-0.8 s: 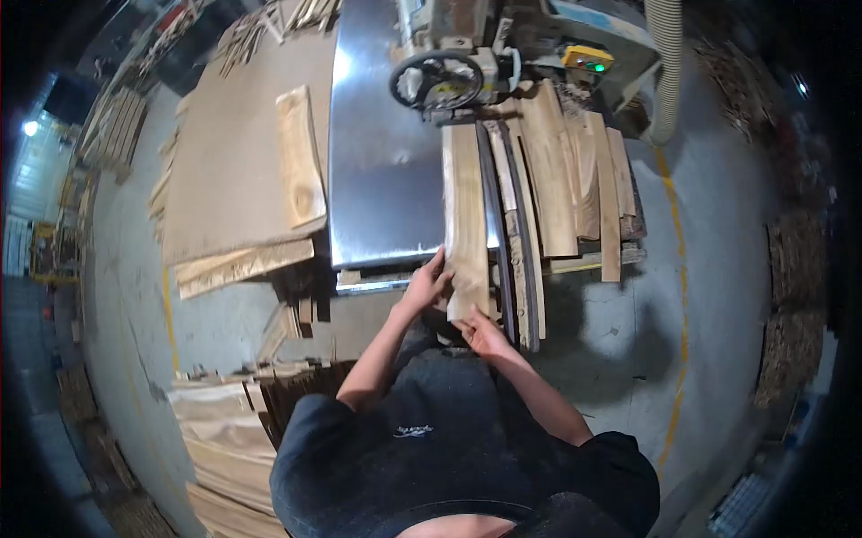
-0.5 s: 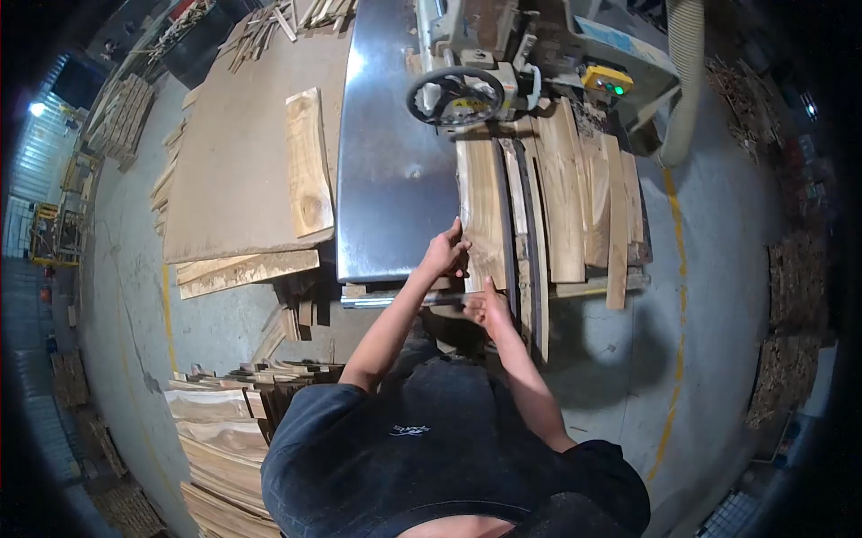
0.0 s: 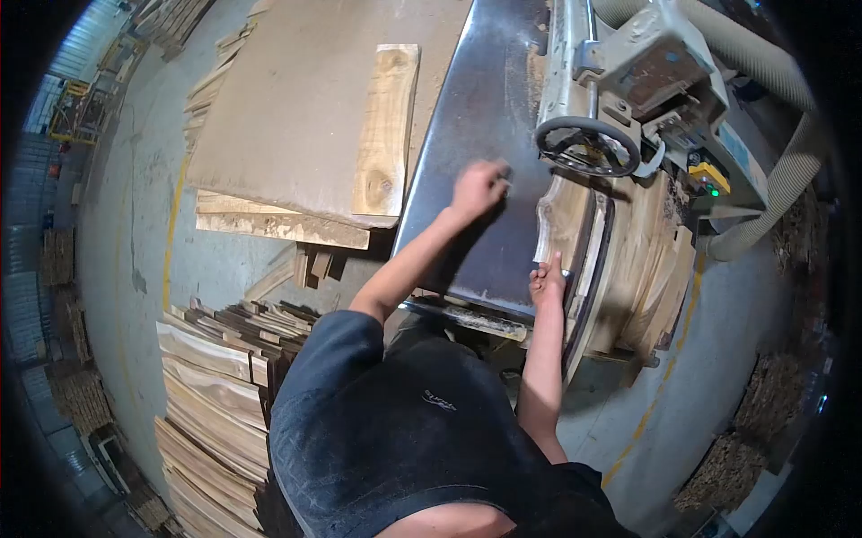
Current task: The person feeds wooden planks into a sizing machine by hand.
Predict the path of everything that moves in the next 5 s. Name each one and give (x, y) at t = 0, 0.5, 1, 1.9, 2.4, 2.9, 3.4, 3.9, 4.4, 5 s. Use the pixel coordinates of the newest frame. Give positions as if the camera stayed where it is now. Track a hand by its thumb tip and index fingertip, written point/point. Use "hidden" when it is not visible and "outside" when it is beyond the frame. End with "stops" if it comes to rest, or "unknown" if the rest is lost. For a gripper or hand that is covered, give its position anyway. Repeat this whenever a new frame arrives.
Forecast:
wide light plank with a round knot: (387, 130) (389, 165) (491, 274) (559, 235) (561, 205) (566, 188) hidden hidden hidden hidden
narrow wavy-edged plank: hidden hidden hidden (497, 4) (497, 4) (494, 55) (470, 221) (513, 270) stops
long straight yellowish wood strip: (593, 293) (593, 293) (593, 293) (593, 293) (593, 293) (593, 293) (592, 286) (592, 299) (508, 282) (509, 283)
left hand: (504, 184)/(503, 170) (403, 223)/(369, 200) (489, 326)/(481, 294) (578, 237)/(567, 204) (507, 59)/(477, 38) (483, 115)/(476, 115) (464, 307)/(449, 265) (488, 346)/(484, 303) (499, 353)/(493, 305) (499, 352)/(492, 304)
right hand: (560, 252)/(542, 265) (538, 238)/(522, 247) (469, 356)/(475, 342) (545, 288)/(531, 305) (564, 238)/(548, 254) (568, 204)/(552, 210) (566, 345)/(584, 338) (572, 363)/(593, 353) (515, 326)/(527, 311) (504, 317)/(501, 311)

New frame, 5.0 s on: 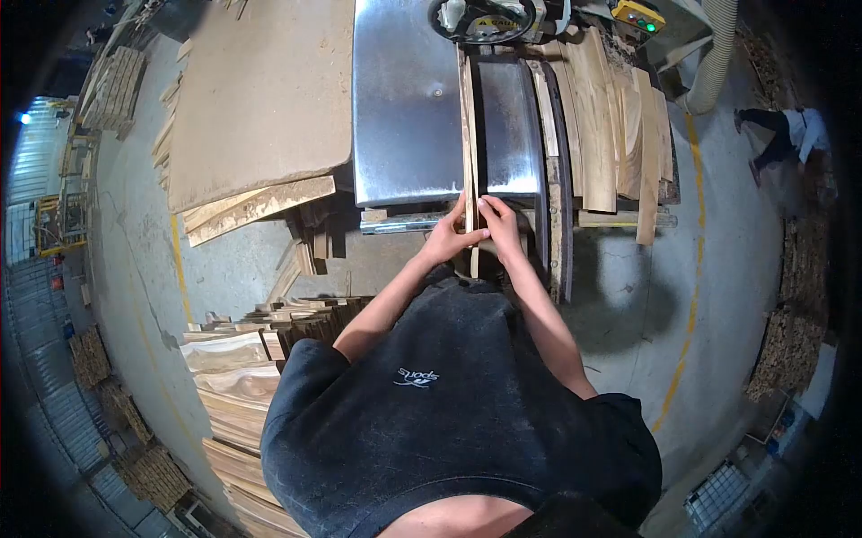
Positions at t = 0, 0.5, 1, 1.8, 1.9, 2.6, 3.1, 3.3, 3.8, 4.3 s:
narrow wavy-edged plank: (466, 141) (473, 140) (525, 132) (516, 91) (507, 84) hidden hidden hidden hidden hidden
long straight yellowish wood strip: (474, 168) (530, 171) (578, 175) (569, 150) (565, 157) (553, 197) (512, 291) (484, 343) (394, 484) hidden
long brown-grained plank: hidden hidden hidden hidden hidden (299, 527) (299, 527) (299, 527) (279, 519) (271, 521)
left hand: (486, 235)/(463, 192) (480, 206)/(469, 177) (531, 170)/(525, 147) (510, 68)/(497, 59) (499, 60)/(487, 57) (385, 341)/(382, 338) (379, 490)/(379, 471) outside/(364, 529) (330, 533)/(333, 519) (325, 524)/(329, 516)
right hand: (480, 201)/(478, 199) (532, 225)/(546, 221) (555, 260)/(557, 255) (541, 240)/(558, 225) (541, 240)/(574, 222) (520, 222)/(546, 200) (340, 328)/(339, 306) (258, 411)/(251, 398) (284, 499)/(271, 488) (246, 487)/(238, 485)

